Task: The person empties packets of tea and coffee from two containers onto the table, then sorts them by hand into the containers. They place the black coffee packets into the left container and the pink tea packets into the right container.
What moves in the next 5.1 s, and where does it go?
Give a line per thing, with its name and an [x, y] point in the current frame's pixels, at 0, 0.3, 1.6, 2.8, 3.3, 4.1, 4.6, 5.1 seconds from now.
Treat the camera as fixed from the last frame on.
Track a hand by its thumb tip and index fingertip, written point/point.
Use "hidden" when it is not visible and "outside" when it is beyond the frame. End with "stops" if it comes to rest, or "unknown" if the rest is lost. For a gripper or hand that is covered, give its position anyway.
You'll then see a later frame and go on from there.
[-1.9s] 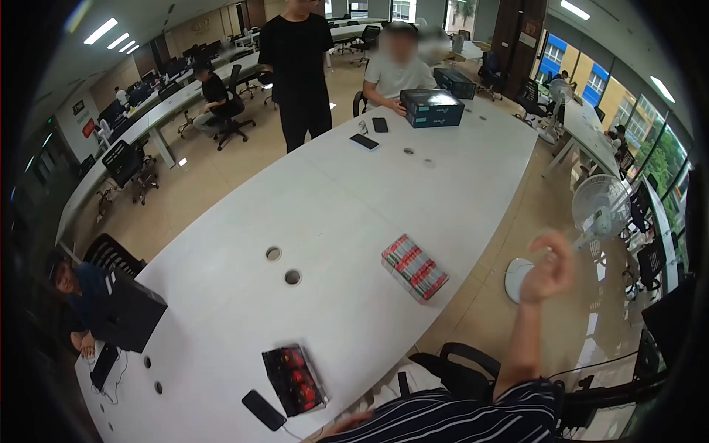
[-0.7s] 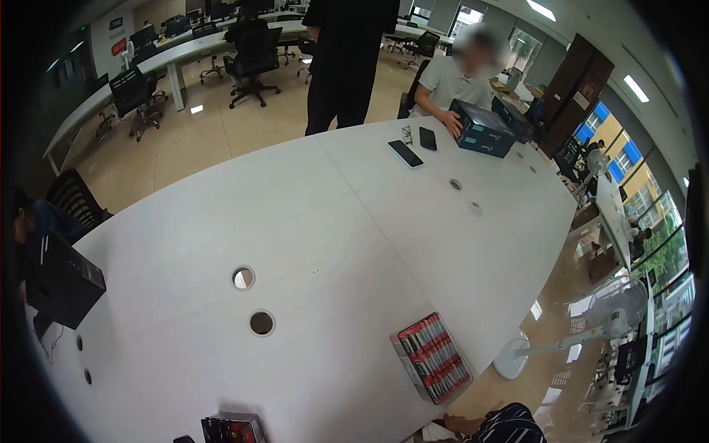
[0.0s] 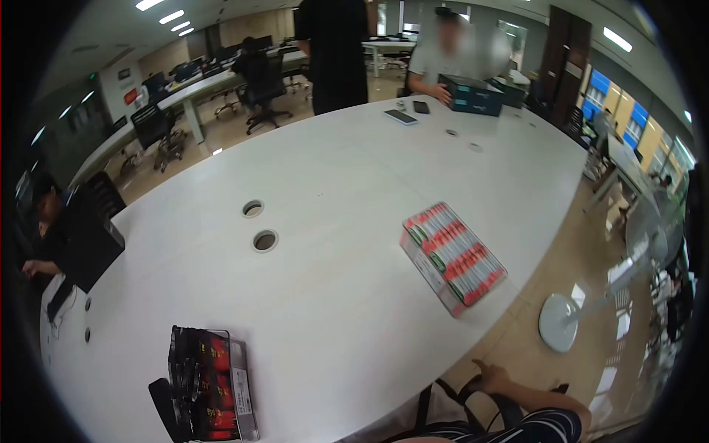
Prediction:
clear plastic container: [452, 260] [452, 260] [445, 250] [394, 260] [402, 230] [490, 220] [487, 235] [483, 231]
bunch of pink tea packets: [454, 254] [454, 254] [445, 246] [327, 317] [335, 310] [354, 309] stops
black office chair: hidden [447, 425] [403, 441] stops

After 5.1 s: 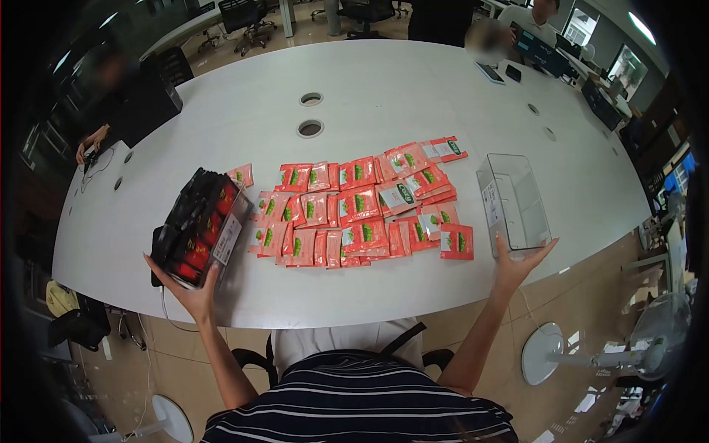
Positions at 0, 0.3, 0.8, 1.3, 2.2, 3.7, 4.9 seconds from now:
clear plastic container: [203, 233] [226, 212] [354, 174] [383, 161] [341, 149] [194, 235] [191, 234]
bunch of black and red coffee packets: [197, 226] [230, 198] [381, 186] [402, 189] [413, 201] [374, 201] [374, 201]
left hand: [214, 264]/[148, 254] [247, 245]/[175, 220] [369, 230]/[392, 194] [378, 219]/[425, 201] [339, 209]/[375, 201] [199, 261]/[152, 265] [249, 172]/[244, 162]
right hand: [500, 237]/[556, 239] [500, 237]/[555, 239] [502, 237]/[556, 237] [418, 265]/[442, 225] [409, 275]/[450, 220] [437, 261]/[457, 230] [497, 255]/[496, 231]

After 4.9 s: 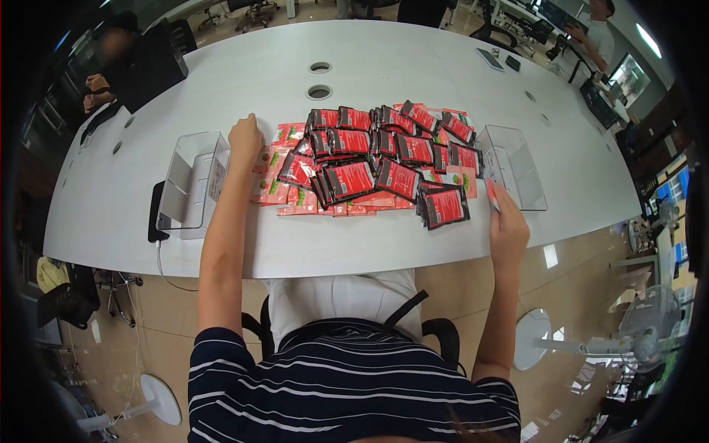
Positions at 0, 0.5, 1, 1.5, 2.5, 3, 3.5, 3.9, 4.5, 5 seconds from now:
bunch of pink tea packets: [332, 188] [339, 189] [355, 188] [358, 185] [342, 196] [342, 198] [343, 195] [349, 182] [353, 180] [341, 197]
bunch of black and red coffee packets: [382, 161] [382, 158] [379, 151] [370, 151] [371, 146] [371, 142] [375, 142] [365, 141] [367, 133] [385, 135]
left hand: [257, 129]/[253, 120] [295, 143]/[294, 126] [350, 216]/[357, 163] [322, 205]/[342, 175] [262, 177]/[277, 141] [335, 186]/[344, 119] [348, 170]/[355, 122] [340, 147]/[334, 112] [292, 137]/[266, 105] [293, 162]/[264, 129]
right hand: [497, 210]/[496, 186] [457, 174]/[467, 146] [428, 217]/[433, 168] [461, 180]/[449, 154] [394, 213]/[393, 153] [396, 180]/[385, 131] [407, 159]/[390, 122] [422, 121]/[425, 101] [429, 167]/[427, 115] [380, 173]/[353, 128]

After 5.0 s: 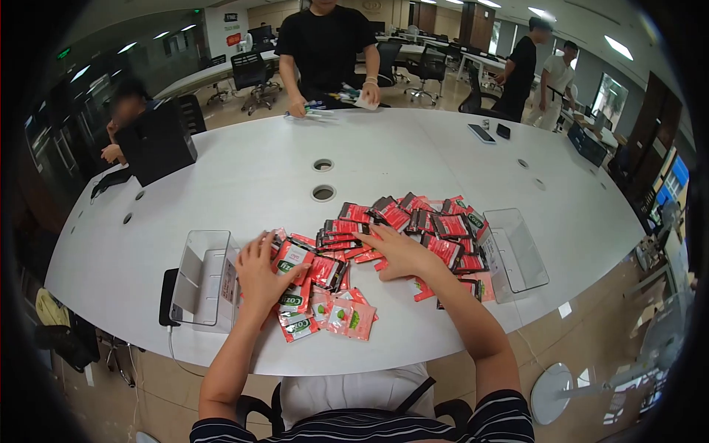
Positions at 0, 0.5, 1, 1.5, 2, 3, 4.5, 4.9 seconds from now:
clear plastic container: [513, 255] [513, 255] [513, 255] [513, 255] [513, 255] [513, 255] [513, 252] [549, 251]
bunch of pink tea packets: [349, 293] [343, 294] [353, 295] [356, 293] [359, 297] [362, 299] [376, 293] [387, 291]
bunch of black and red coffee packets: [388, 238] [403, 237] [373, 243] [359, 243] [359, 247] [355, 245] [370, 247] [382, 249]
left hand: [302, 269]/[273, 235] [311, 273]/[288, 239] [330, 299]/[311, 248] [352, 304]/[342, 258] [334, 279]/[311, 240] [338, 288]/[323, 246] [303, 259]/[283, 235] [291, 265]/[278, 240]
right hand: [385, 275]/[358, 234] [374, 250]/[362, 239] [405, 234]/[388, 219] [448, 210]/[437, 194] [398, 229]/[405, 210] [407, 257]/[392, 230] [497, 264]/[504, 245] [539, 259]/[543, 248]

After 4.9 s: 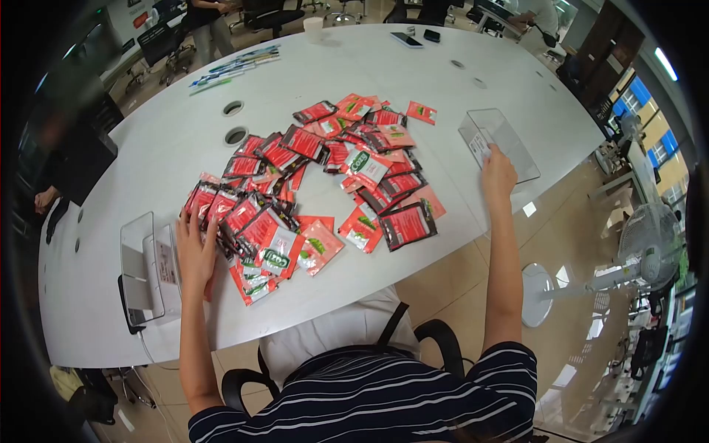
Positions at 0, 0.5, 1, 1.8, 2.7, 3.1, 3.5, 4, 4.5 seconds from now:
clear plastic container: [498, 150] [514, 143] stops
bunch of pink tea packets: [321, 221] [321, 224] [338, 215] [359, 195] [360, 186] [379, 172] [397, 151] [382, 150] [394, 151]
bunch of black and red coffee packets: [305, 177] [294, 176] [294, 184] [310, 174] [314, 173] [345, 156] [381, 141] [385, 127] [390, 130]
left hand: [215, 225]/[197, 203] [211, 231]/[186, 207] [270, 220]/[247, 178] [352, 286]/[326, 232] [251, 138]/[250, 129] [295, 119]/[292, 115] [335, 102]/[326, 101] [323, 110]/[314, 102] [178, 305]/[160, 290]
right hand: [488, 159]/[491, 147] [475, 141]/[487, 118] [374, 235]/[354, 190] [439, 164]/[440, 135] [274, 299]/[246, 281] [318, 252]/[294, 239] [372, 223]/[344, 203] [389, 200]/[367, 173] [456, 205]/[465, 175]

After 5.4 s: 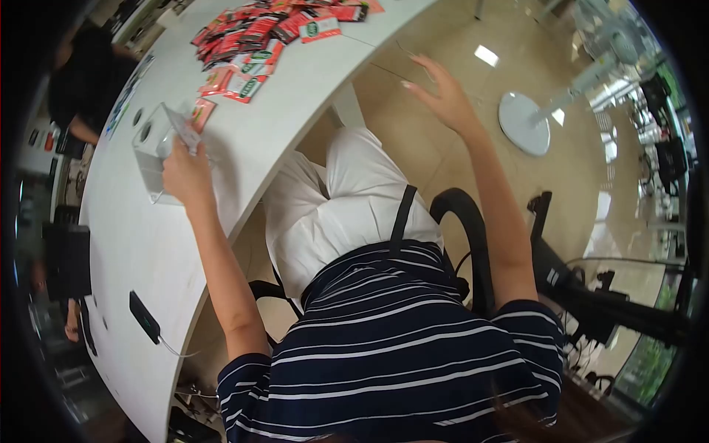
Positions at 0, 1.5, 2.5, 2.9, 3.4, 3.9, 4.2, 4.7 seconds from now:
black office chair: [371, 266] hidden [459, 254] [486, 202] [474, 163] [444, 140] [449, 154] outside
left hand: [199, 140]/[182, 135] [280, 254]/[262, 253] [342, 299]/[300, 301] [380, 274]/[346, 300] [399, 216]/[371, 245] [390, 207]/[370, 224] [396, 223]/[373, 239] unknown
right hand: [405, 89]/[415, 62] [507, 122]/[513, 123] [547, 111]/[550, 122] [534, 59]/[537, 72] [494, 35]/[498, 45] [462, 60]/[462, 60] [480, 81]/[477, 73] unknown

